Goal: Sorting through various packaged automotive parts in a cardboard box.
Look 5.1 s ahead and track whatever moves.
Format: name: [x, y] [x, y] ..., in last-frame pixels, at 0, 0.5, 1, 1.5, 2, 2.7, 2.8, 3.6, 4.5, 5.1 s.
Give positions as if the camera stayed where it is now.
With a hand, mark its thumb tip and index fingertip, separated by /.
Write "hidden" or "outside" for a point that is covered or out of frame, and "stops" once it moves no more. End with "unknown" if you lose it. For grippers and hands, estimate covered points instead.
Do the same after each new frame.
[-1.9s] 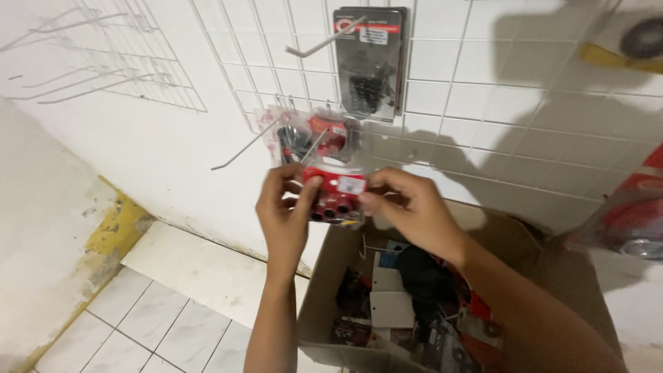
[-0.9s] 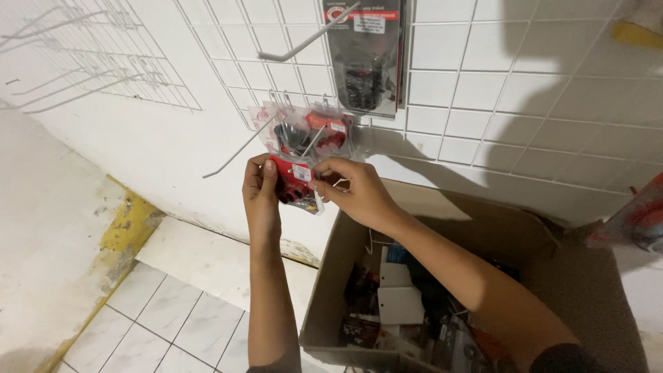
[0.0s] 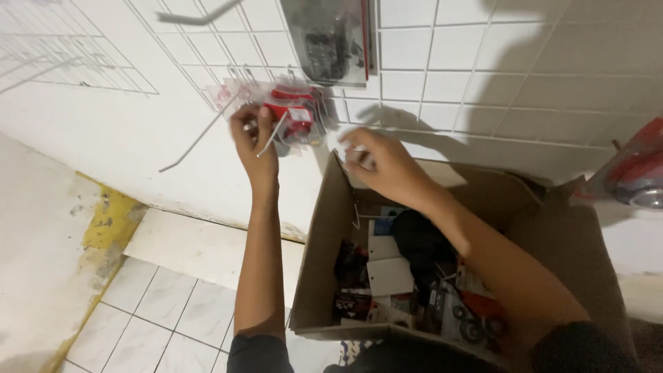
dark grey and yellow cloth: [420, 247] [410, 232] [439, 240] [486, 236] [532, 204] [537, 98] [499, 99] [488, 152] [492, 178] [515, 197]
CKDPASS oil seal card pack: hidden hidden hidden [433, 294] [467, 210] [465, 158] [452, 159] [459, 187] [467, 205] [469, 188]
left hand: [265, 106]/[257, 108] [446, 287]/[452, 278] [428, 300]/[415, 287] [442, 270]/[449, 262] [498, 185]/[491, 150] [430, 112]/[465, 118] [430, 105]/[480, 124] [415, 132]/[467, 142] [444, 135]/[503, 148] [441, 132]/[491, 161]
right hand: [348, 165]/[342, 141] [401, 241]/[401, 210] [435, 236]/[430, 213] [478, 224]/[466, 206] [485, 212]/[520, 179] [522, 128]/[546, 64] [483, 142]/[499, 77] [499, 166]/[497, 148] [498, 194]/[475, 197] [500, 217]/[560, 161]

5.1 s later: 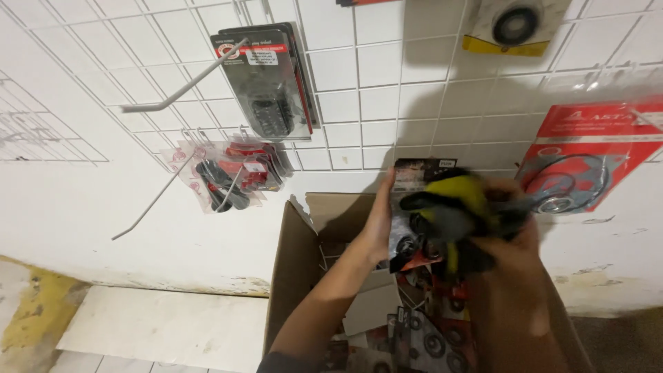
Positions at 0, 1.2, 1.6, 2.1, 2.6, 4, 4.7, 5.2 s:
dark grey and yellow cloth: [456, 218] [455, 191] [444, 192] [439, 165] [419, 195] [457, 171] [412, 195] [426, 192]
CKDPASS oil seal card pack: [423, 216] [429, 230] [426, 229] [413, 211] [423, 217] [423, 225] [420, 226] [418, 230]
left hand: [391, 172]/[435, 191] [400, 175]/[438, 185] [393, 181]/[423, 196] [374, 156]/[399, 163] [388, 169]/[433, 182] [383, 193]/[397, 181] [385, 188]/[415, 198] [385, 192]/[418, 197]
right hand: [450, 236]/[482, 185] [448, 199]/[464, 180] [432, 201]/[436, 187] [429, 174]/[435, 146] [420, 210]/[407, 199] [451, 187]/[447, 173] [405, 220]/[401, 205] [422, 215]/[422, 202]

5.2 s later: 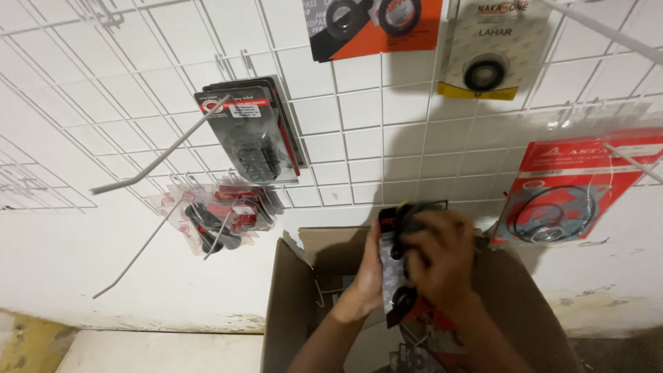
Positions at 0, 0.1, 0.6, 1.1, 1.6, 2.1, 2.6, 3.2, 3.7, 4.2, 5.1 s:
dark grey and yellow cloth: [412, 228] [440, 215] [433, 222] [410, 241] [391, 254] [401, 246] [394, 254] [402, 244] [420, 226] stops
CKDPASS oil seal card pack: [409, 264] [410, 263] [419, 268] [419, 269] [406, 259] [398, 251] [396, 250] [394, 248] [404, 251] [406, 255] [413, 258]
left hand: [373, 227]/[407, 230] [367, 226]/[403, 219] [382, 228]/[417, 246] [385, 230]/[424, 222] [367, 224]/[404, 229] [357, 215]/[396, 218] [354, 221]/[399, 230] [354, 213]/[391, 214] [360, 221]/[384, 206] [371, 220]/[413, 217] [386, 236]/[425, 229]
right hand: [410, 252]/[408, 239] [440, 234]/[434, 222] [431, 242]/[426, 230] [410, 268]/[406, 261] [395, 288]/[387, 280] [407, 275]/[402, 268] [393, 292]/[384, 289] [405, 276]/[390, 251] [427, 252]/[414, 214] [425, 247]/[417, 209] [425, 256]/[419, 228]

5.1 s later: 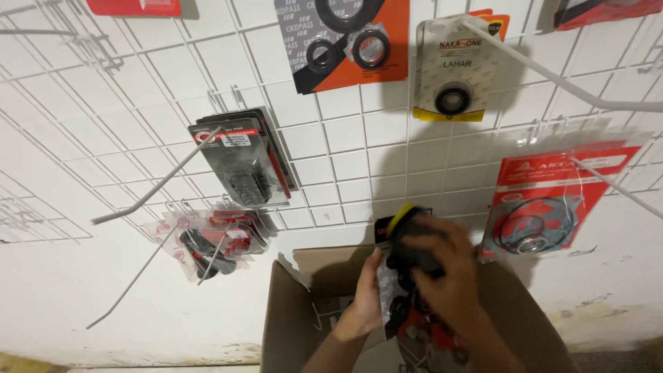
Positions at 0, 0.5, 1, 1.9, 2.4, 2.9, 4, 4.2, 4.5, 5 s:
dark grey and yellow cloth: [412, 240] [410, 247] [423, 234] [432, 238] [410, 254] [390, 279] [418, 253] [392, 294] [411, 256] [416, 248]
CKDPASS oil seal card pack: [404, 274] [411, 278] [400, 269] [405, 275] [410, 280] [395, 266] [405, 281] [390, 265] [400, 275] [403, 277]
left hand: [377, 252]/[415, 244] [381, 250]/[414, 240] [360, 250]/[369, 240] [361, 258]/[374, 246] [380, 248]/[416, 242] [362, 239]/[392, 255] [378, 253]/[407, 243] [363, 257]/[384, 240] [370, 245]/[405, 233] [371, 254]/[385, 245]
right hand: [414, 270]/[407, 243] [406, 281]/[397, 254] [423, 265]/[413, 240] [428, 267]/[420, 242] [403, 287]/[394, 268] [394, 317]/[384, 297] [420, 277]/[413, 255] [400, 330]/[389, 317] [412, 278]/[406, 258] [415, 271]/[410, 252]

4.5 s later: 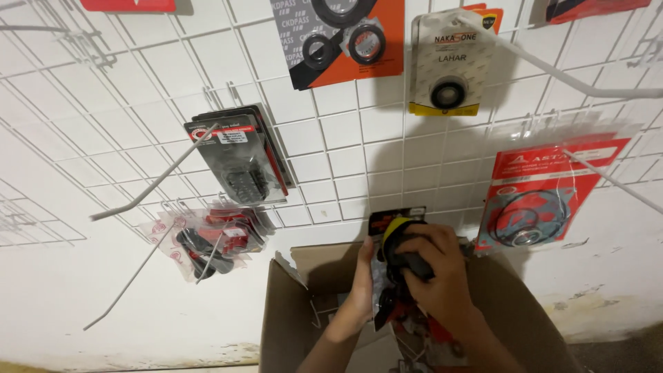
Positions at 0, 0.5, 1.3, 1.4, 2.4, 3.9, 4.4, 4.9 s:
dark grey and yellow cloth: [406, 251] [410, 242] [383, 276] [391, 266] [391, 271] [420, 241] [412, 255] [421, 250]
CKDPASS oil seal card pack: [396, 269] [399, 272] [348, 246] [344, 247] [366, 255] [401, 277] [379, 260] [387, 263]
left hand: [366, 241]/[400, 229] [367, 250]/[381, 241] [304, 250]/[336, 217] [300, 243]/[337, 202] [326, 252]/[363, 227] [369, 250]/[407, 242] [333, 242]/[371, 221] [344, 252]/[368, 232]
right hand: [407, 272]/[401, 253] [410, 265]/[405, 247] [397, 309]/[383, 289] [399, 294]/[390, 275] [393, 302]/[383, 279] [417, 275]/[409, 253] [412, 282]/[402, 262] [425, 275]/[414, 253]

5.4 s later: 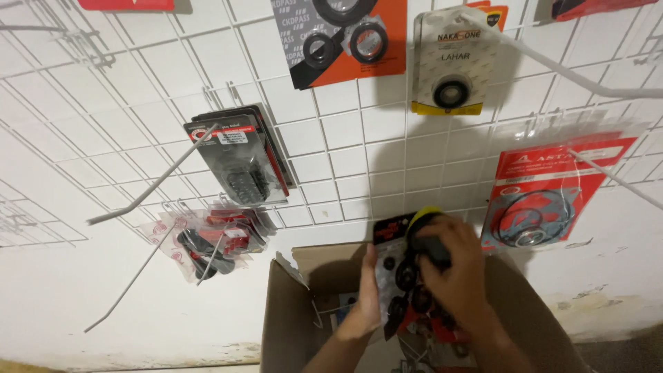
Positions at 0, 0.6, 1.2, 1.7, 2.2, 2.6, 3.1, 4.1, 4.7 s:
dark grey and yellow cloth: [427, 238] [427, 249] [427, 240] [421, 251] [407, 262] [414, 267] [480, 266] [419, 259] [407, 268]
CKDPASS oil seal card pack: [400, 274] [411, 285] [402, 273] [404, 275] [379, 264] [389, 262] [421, 266] [414, 250] [423, 259]
left hand: [362, 257]/[378, 246] [384, 261]/[415, 251] [366, 256]/[395, 234] [376, 255]/[390, 249] [350, 258]/[381, 231] [370, 270]/[387, 219] [393, 265]/[395, 231] [404, 292]/[406, 238] [412, 294]/[408, 240]
right hand: [422, 263]/[422, 238] [422, 272]/[434, 237] [426, 261]/[428, 228] [416, 273]/[415, 247] [409, 284]/[405, 250] [399, 302]/[415, 241] [446, 273]/[467, 244] [415, 284]/[415, 236] [397, 299]/[389, 265]

